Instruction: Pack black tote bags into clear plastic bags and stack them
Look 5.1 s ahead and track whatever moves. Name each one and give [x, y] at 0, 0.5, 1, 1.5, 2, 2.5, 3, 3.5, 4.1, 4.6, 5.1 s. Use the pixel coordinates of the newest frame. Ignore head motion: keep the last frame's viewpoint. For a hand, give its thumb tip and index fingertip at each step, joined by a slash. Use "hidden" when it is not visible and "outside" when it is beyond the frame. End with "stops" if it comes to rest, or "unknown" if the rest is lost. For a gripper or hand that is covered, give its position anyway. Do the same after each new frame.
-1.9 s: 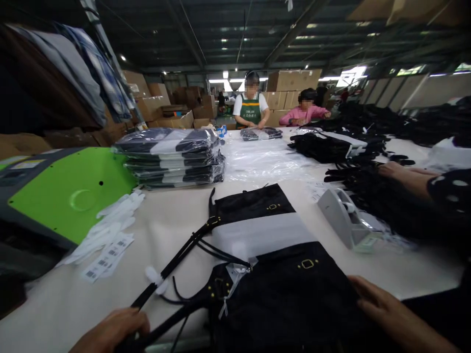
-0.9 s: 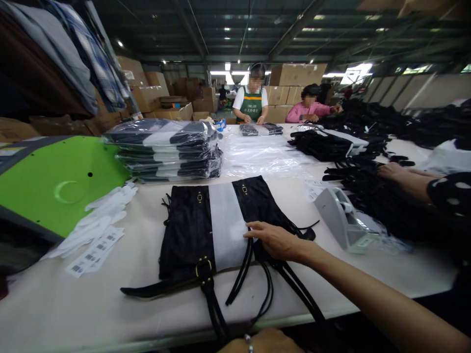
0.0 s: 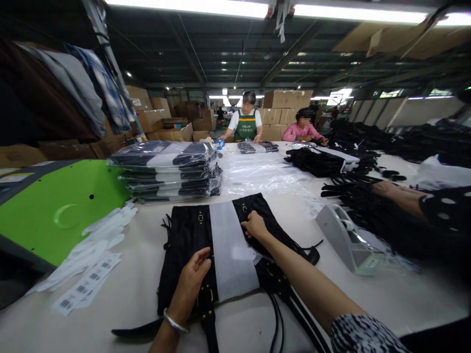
black tote bag with white paper band: [230, 245] [229, 245] [228, 246] [229, 247] [229, 249] [229, 249] [229, 249] [229, 249] [232, 250] [235, 275] [234, 273]
left hand: [211, 257]/[210, 250] [211, 258]/[213, 252] [209, 259]/[211, 252] [210, 260]/[212, 254] [209, 261]/[212, 255] [209, 261]/[213, 256] [209, 262]/[212, 256] [209, 261]/[213, 256] [191, 275]/[191, 260] [181, 248]/[174, 254] [176, 269]/[166, 273]
right hand: [241, 223]/[245, 218] [231, 235]/[230, 234] [250, 258]/[249, 246] [255, 262]/[249, 249] [251, 249]/[253, 250] [260, 240]/[261, 229] [259, 235]/[257, 236] [261, 240]/[262, 235] [282, 242]/[283, 233] [285, 246]/[293, 254] [289, 253]/[300, 262]

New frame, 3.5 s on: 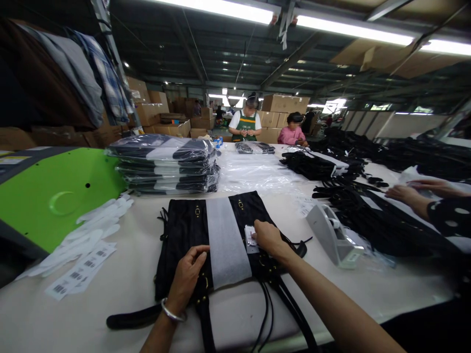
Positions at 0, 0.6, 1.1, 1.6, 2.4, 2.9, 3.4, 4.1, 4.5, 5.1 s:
black tote bag with white paper band: [226, 241] [228, 243] [230, 264] [230, 263] [231, 260] [230, 255] [229, 251] [231, 249] [231, 250] [232, 245]
left hand: [206, 251]/[209, 248] [187, 265]/[188, 251] [179, 239]/[172, 244] [174, 258]/[163, 261] [178, 266]/[176, 263] [191, 222]/[190, 228] [188, 209]/[184, 214] [184, 212]/[180, 208] [198, 216]/[194, 208] [199, 216]/[192, 208]
right hand: [256, 235]/[256, 231] [275, 237]/[276, 230] [278, 240]/[284, 248] [281, 247]/[291, 256] [283, 254]/[291, 259] [284, 255]/[287, 258] [284, 255]/[286, 258] [285, 254]/[285, 256] [285, 256]/[284, 258] [266, 208]/[270, 208]

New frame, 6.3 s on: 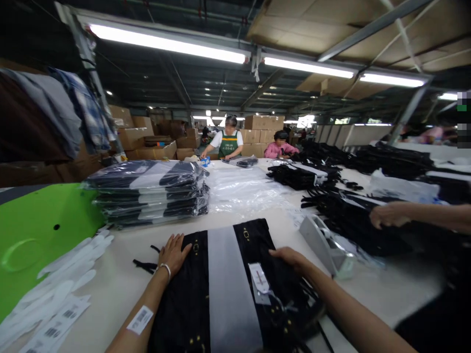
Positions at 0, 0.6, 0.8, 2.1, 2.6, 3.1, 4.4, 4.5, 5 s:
black tote bag with white paper band: [228, 284] [222, 284] [220, 288] [228, 281] [226, 276] [224, 271] [245, 267] [248, 260] [243, 263]
left hand: [189, 244]/[182, 235] [185, 270]/[183, 254] [184, 266]/[180, 252] [172, 252]/[163, 242] [166, 285]/[161, 272] [158, 276]/[158, 266] [202, 226]/[195, 241] [202, 222]/[196, 239] [199, 228]/[199, 226]
right hand: [266, 253]/[272, 263] [270, 268]/[269, 254] [305, 265]/[298, 261] unknown

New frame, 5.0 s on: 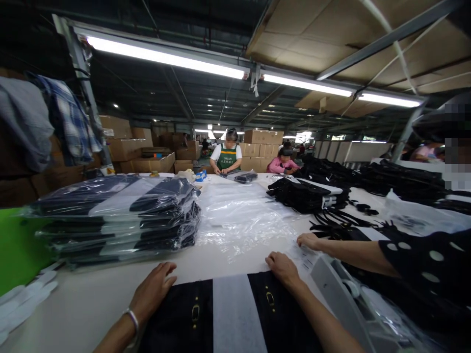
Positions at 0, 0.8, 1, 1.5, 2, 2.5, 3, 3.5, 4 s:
clear plastic bag: [235, 224] [244, 221] [245, 225] [248, 235] [257, 263] [279, 338] [270, 339] outside outside
left hand: [177, 272]/[178, 267] [236, 231]/[233, 230] [235, 227]/[232, 229] [232, 269]/[242, 262] [248, 296]/[244, 299] outside [174, 340]/[178, 340] [199, 313]/[192, 329] outside
right hand: [265, 253]/[267, 258] [258, 256]/[258, 250] [259, 257]/[258, 251] unknown

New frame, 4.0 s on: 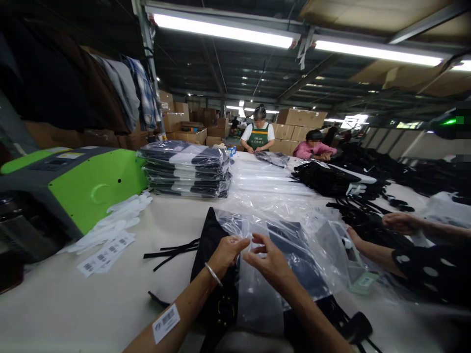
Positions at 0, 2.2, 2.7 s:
clear plastic bag: [283, 255] [257, 184] [261, 203]
left hand: [251, 239]/[242, 249] [200, 196]/[199, 194] [207, 214]/[212, 213]
right hand: [246, 256]/[250, 242] [313, 206]/[319, 212] [294, 215]/[297, 222]

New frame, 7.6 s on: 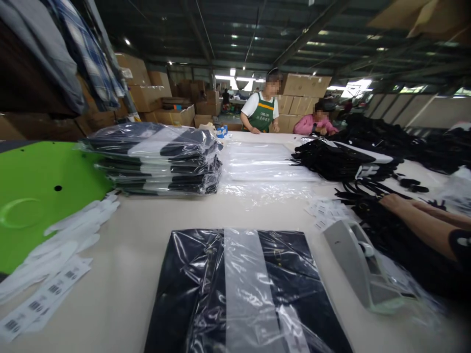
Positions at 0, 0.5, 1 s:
black tote bag with white paper band: hidden [261, 246] [260, 262]
clear plastic bag: hidden [263, 237] [266, 249]

